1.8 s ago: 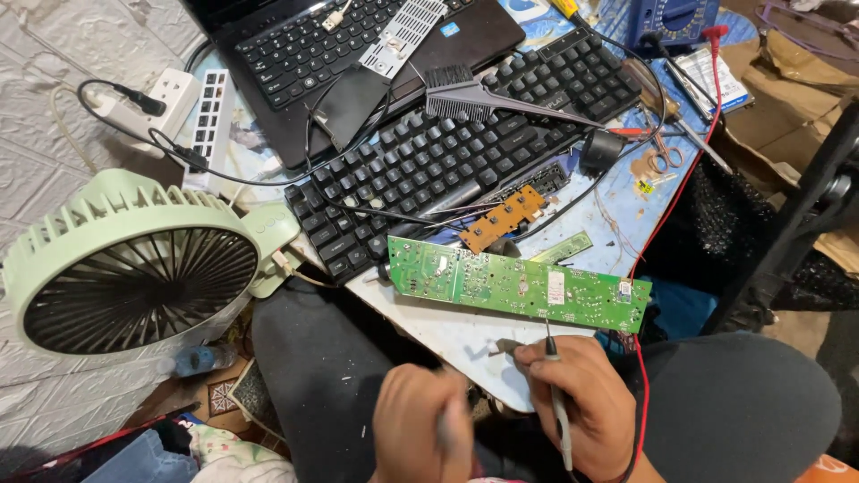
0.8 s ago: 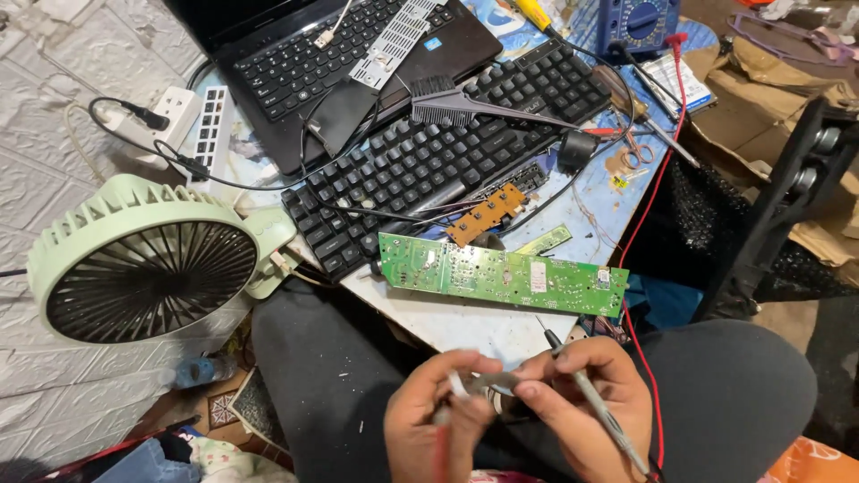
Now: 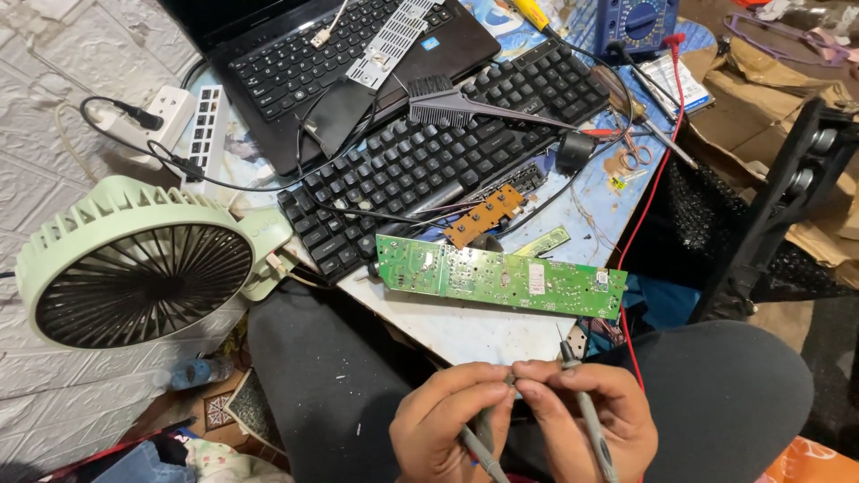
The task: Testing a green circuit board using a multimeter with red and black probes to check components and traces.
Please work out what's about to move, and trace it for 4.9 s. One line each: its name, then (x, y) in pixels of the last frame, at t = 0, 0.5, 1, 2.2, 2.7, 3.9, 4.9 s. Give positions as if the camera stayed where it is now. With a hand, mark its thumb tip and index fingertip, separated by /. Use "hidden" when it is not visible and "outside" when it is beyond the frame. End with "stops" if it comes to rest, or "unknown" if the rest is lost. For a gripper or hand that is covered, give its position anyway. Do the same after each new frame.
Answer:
gray multimeter probe with red lead: (476, 449) (490, 463) (485, 465) (445, 406) (448, 420) (451, 425) (473, 468)
gray multimeter probe with black lead: (587, 409) (585, 418) (578, 427) (599, 399) (599, 400) (620, 408) (604, 419)
short dark-wrapped ribbon cable: (511, 380) (526, 385) (519, 380) (526, 387) (530, 374) (576, 396) (564, 419)
left hand: (513, 391)/(505, 385) (523, 402)/(522, 393) (516, 400)/(516, 389) (506, 403)/(500, 382) (507, 405)/(496, 395) (504, 400)/(497, 357) (520, 399)/(518, 394)
right hand: (529, 384)/(555, 378) (537, 399)/(557, 386) (545, 426)/(558, 405) (530, 389)/(570, 357) (528, 402)/(581, 361) (555, 392)/(613, 359) (538, 407)/(594, 383)

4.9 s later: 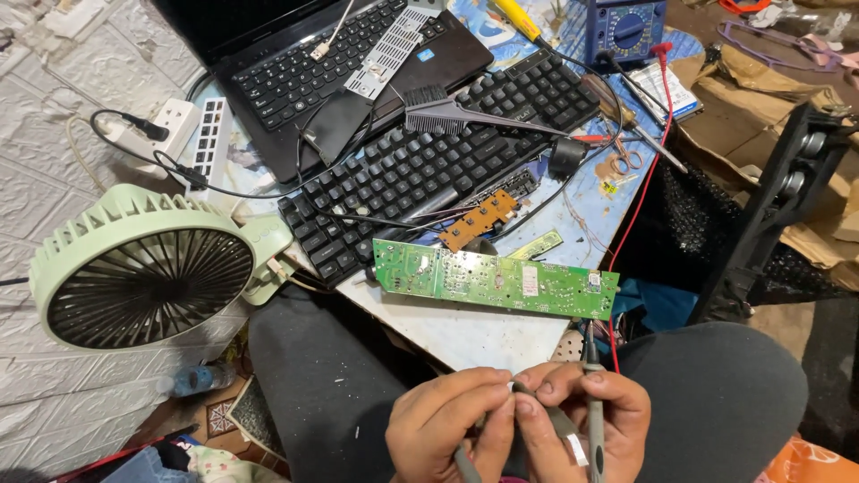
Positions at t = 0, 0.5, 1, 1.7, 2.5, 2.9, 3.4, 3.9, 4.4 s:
gray multimeter probe with red lead: (464, 463) (464, 444) (460, 423) (458, 431) (449, 422) (448, 423) (461, 428) (468, 436) (479, 426)
gray multimeter probe with black lead: (595, 416) (598, 417) (597, 413) (599, 408) (593, 407) (577, 407) (581, 427) (584, 435) (594, 430)
short dark-wrapped ribbon cable: (553, 415) (558, 417) (546, 411) (532, 397) (519, 394) (536, 396) (550, 427) (549, 438) (554, 429)
left hand: (510, 395)/(508, 391) (519, 411)/(523, 403) (513, 405)/(511, 374) (529, 446)/(511, 379) (487, 390)/(498, 374) (500, 389)/(499, 390) (497, 400)/(502, 395) (507, 417)/(507, 411) (497, 427)/(501, 425)
right hand: (531, 406)/(584, 381) (540, 408)/(591, 382) (534, 417)/(585, 388) (541, 405)/(587, 369) (538, 405)/(574, 366) (521, 408)/(554, 370) (530, 424)/(564, 410) (538, 434)/(570, 425) (546, 426)/(579, 410)

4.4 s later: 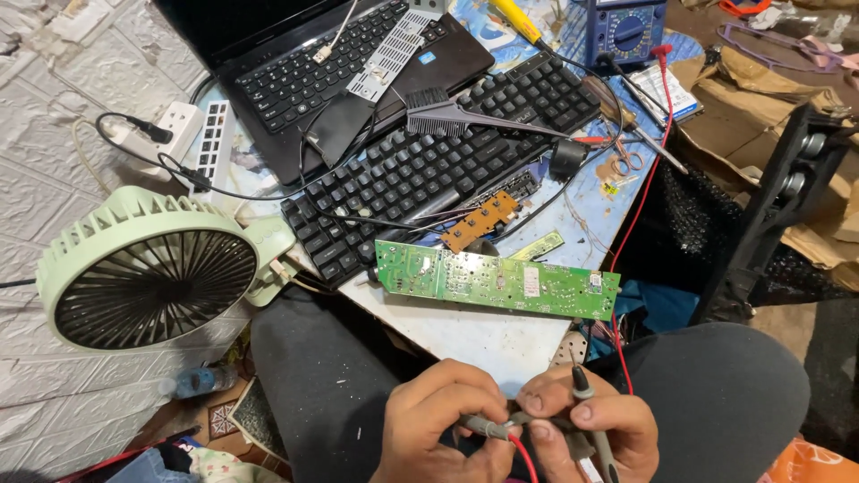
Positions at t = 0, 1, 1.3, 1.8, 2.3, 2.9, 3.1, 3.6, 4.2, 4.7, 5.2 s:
gray multimeter probe with red lead: (481, 425) (469, 416) (473, 412) (448, 358) (460, 370) (479, 416) (480, 423) (470, 442) (472, 434) (479, 459) (458, 445)
gray multimeter probe with black lead: (596, 429) (593, 424) (603, 410) (611, 397) (571, 394) (599, 388) (579, 390) (587, 401) (598, 410) (586, 425) (602, 403)
short dark-wrapped ribbon cable: (556, 425) (548, 416) (474, 333) (474, 333) (494, 357) (543, 431) (545, 444) (538, 479) (515, 430) (508, 438) (497, 417)
left hand: (499, 426)/(503, 424) (489, 410)/(498, 411) (494, 400)/(493, 413) (458, 351)/(455, 329) (465, 362)/(469, 351) (510, 428)/(525, 421) (519, 431)/(525, 428) (524, 447)/(506, 432) (523, 412)/(504, 388) (497, 405)/(502, 387) (501, 398)/(483, 385)
right hand: (547, 426)/(580, 409) (532, 421)/(572, 402) (546, 402)/(583, 379) (584, 365)/(583, 349) (506, 403)/(539, 345) (541, 398)/(559, 362) (538, 405)/(545, 380) (540, 427)/(553, 371) (533, 419)/(572, 377) (529, 418)/(567, 397) (534, 404)/(579, 368)

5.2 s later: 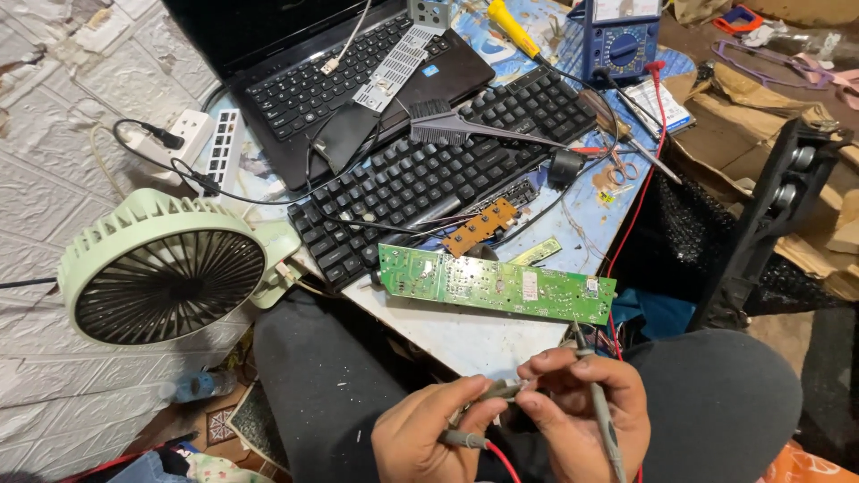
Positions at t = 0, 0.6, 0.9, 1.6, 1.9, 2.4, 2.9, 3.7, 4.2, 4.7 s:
gray multimeter probe with red lead: (459, 439) (463, 444) (462, 416) (446, 369) (444, 352) (504, 439) (521, 434) (465, 444) (408, 441) (399, 393)
gray multimeter probe with black lead: (599, 400) (606, 402) (610, 397) (575, 376) (561, 381) (550, 385) (557, 393) (524, 407) (515, 393) (508, 387)
short dark-wrapped ribbon cable: (498, 392) (528, 413) (515, 392) (501, 350) (495, 346) (494, 346) (495, 343) (492, 343) stops
left hand: (501, 393)/(483, 380) (507, 410)/(511, 387) (505, 403)/(506, 384) (448, 369)/(451, 342) (453, 353)/(448, 351) (479, 402)/(509, 368) (519, 396)/(520, 358) (468, 399)/(477, 383) (419, 411)/(423, 418) (423, 390)/(421, 339)
right hand: (533, 401)/(576, 367) (539, 398)/(582, 371) (539, 390)/(583, 362) (524, 357)/(538, 342) (521, 355)/(530, 343) (515, 359)/(521, 349) (527, 364)/(525, 355) (492, 400)/(503, 387) (476, 408)/(493, 381) (471, 406)/(489, 376)

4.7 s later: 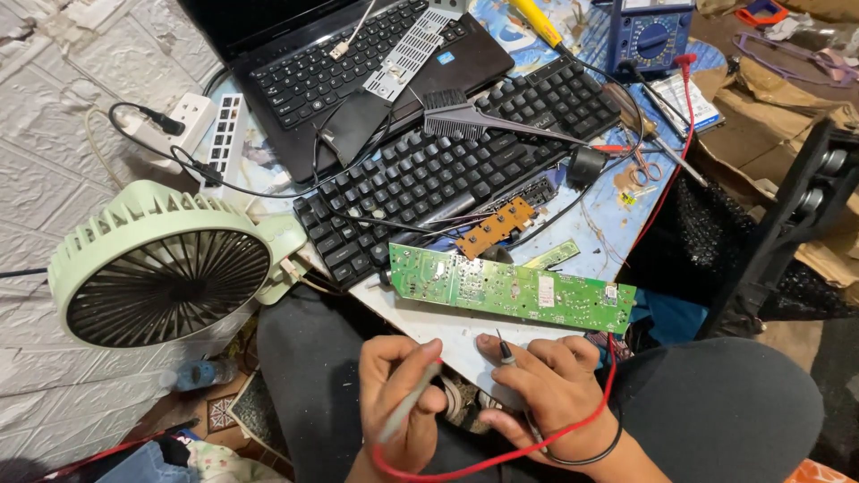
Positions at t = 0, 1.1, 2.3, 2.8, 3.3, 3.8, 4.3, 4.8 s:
gray multimeter probe with red lead: (409, 401) (431, 377) (438, 375) (440, 377) (445, 381) (443, 386) stops
gray multimeter probe with black lead: (522, 396) (523, 396) (524, 396) (547, 404) (624, 407) (626, 427) (619, 422) (616, 422)
left hand: (435, 399)/(433, 344) (462, 366)/(464, 347) (467, 359)/(465, 345) (468, 358)/(467, 348) stops
right hand: (483, 414)/(501, 382) (484, 403)/(501, 389) (485, 404)/(498, 384) (502, 415)/(521, 391) (601, 398)/(613, 363) (587, 401)/(582, 389) (580, 392)/(574, 377) (576, 393)/(572, 376)

